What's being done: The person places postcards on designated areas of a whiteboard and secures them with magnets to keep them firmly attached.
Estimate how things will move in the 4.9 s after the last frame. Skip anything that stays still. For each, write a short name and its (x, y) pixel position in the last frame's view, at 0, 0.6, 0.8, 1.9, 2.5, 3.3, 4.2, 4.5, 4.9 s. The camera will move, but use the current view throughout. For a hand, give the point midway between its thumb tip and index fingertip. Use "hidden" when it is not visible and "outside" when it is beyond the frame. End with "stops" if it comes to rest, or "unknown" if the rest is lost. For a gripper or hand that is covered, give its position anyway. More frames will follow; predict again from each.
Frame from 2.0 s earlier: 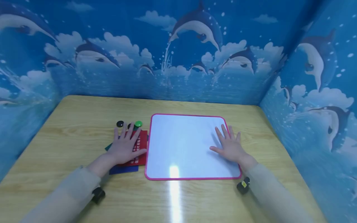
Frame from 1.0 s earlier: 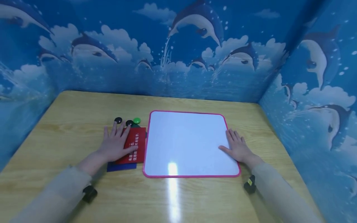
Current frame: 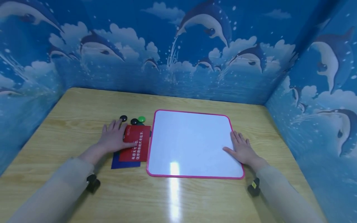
red postcard: (136, 144) (136, 143) (136, 142) (135, 139) (143, 136) (161, 139) (164, 142) stops
left hand: (130, 133) (127, 126) (127, 125) (125, 121) (133, 116) (151, 120) (155, 122) (166, 127) (173, 144)

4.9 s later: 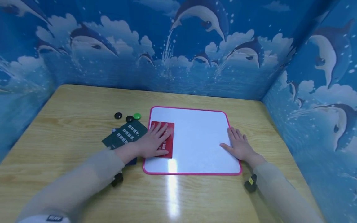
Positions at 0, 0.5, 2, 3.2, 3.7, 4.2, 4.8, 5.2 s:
black round magnet: (118, 115) (118, 115) hidden (118, 115) (121, 113) (127, 111) (140, 112) (149, 115)

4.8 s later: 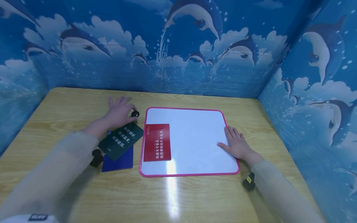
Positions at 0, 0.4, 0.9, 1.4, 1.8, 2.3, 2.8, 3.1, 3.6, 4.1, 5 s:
black round magnet: (135, 114) (144, 117) (155, 121) (157, 124) stops
left hand: (135, 115) (145, 117) (154, 121) (157, 124) (158, 126) (158, 126) (153, 119) (140, 113) (124, 118) (121, 131) (113, 129)

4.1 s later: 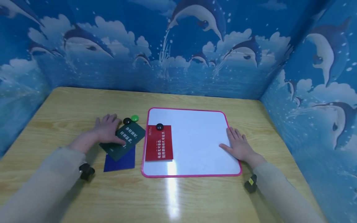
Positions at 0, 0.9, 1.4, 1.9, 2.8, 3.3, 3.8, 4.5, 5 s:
dark green postcard: (123, 141) (121, 137) (121, 138) (122, 139) (118, 140) (121, 142) (121, 141) (120, 136) (122, 131)
left hand: (123, 131) (115, 129) (119, 135) (119, 135) (117, 130) (114, 129) (115, 129) (112, 123) (111, 120)

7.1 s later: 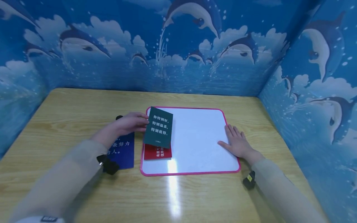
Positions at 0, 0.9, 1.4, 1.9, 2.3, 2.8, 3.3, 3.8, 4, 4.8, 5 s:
dark green postcard: (159, 128) (174, 135) (178, 136) (181, 139) (183, 139) stops
left hand: (148, 120) (163, 128) (167, 128) (170, 132) (180, 133) (188, 142) (188, 147) (189, 143) (185, 134) (162, 123) (154, 119)

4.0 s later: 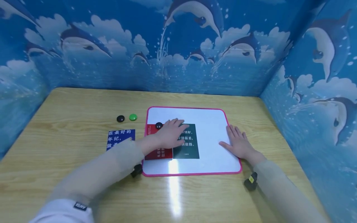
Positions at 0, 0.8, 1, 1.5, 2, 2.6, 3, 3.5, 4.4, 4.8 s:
green round magnet: (133, 117) (133, 117) (133, 117) (133, 117) (133, 117) (133, 117) (132, 117) (132, 116) (144, 111) (156, 113)
left hand: (186, 135) (163, 123) (155, 119) (140, 115) (131, 114) (133, 118) (133, 118) (133, 117) (144, 112) (156, 114)

